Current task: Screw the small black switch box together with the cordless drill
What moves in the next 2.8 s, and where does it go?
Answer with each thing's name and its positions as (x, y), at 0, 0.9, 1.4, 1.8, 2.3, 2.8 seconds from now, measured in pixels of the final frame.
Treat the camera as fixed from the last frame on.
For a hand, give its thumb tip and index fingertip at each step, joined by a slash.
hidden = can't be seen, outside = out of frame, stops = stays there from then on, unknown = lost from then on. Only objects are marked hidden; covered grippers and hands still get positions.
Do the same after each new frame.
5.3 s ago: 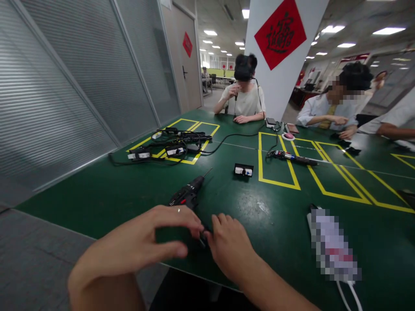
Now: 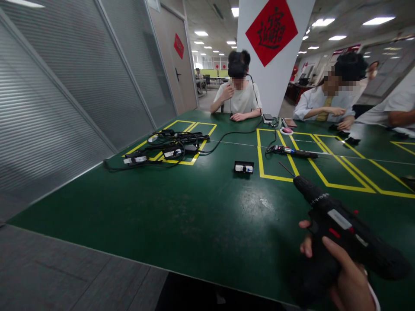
black cordless drill: (337, 229) (306, 211) (307, 211) (308, 211) (302, 201) (301, 215)
small black switch box: (244, 168) (244, 167) (249, 175) (250, 175) (247, 180) (246, 180)
right hand: (324, 236)/(309, 224) (300, 220)/(284, 216) (300, 222)/(291, 214) (302, 221)/(290, 214) (295, 211)/(283, 208) (297, 226)/(285, 224)

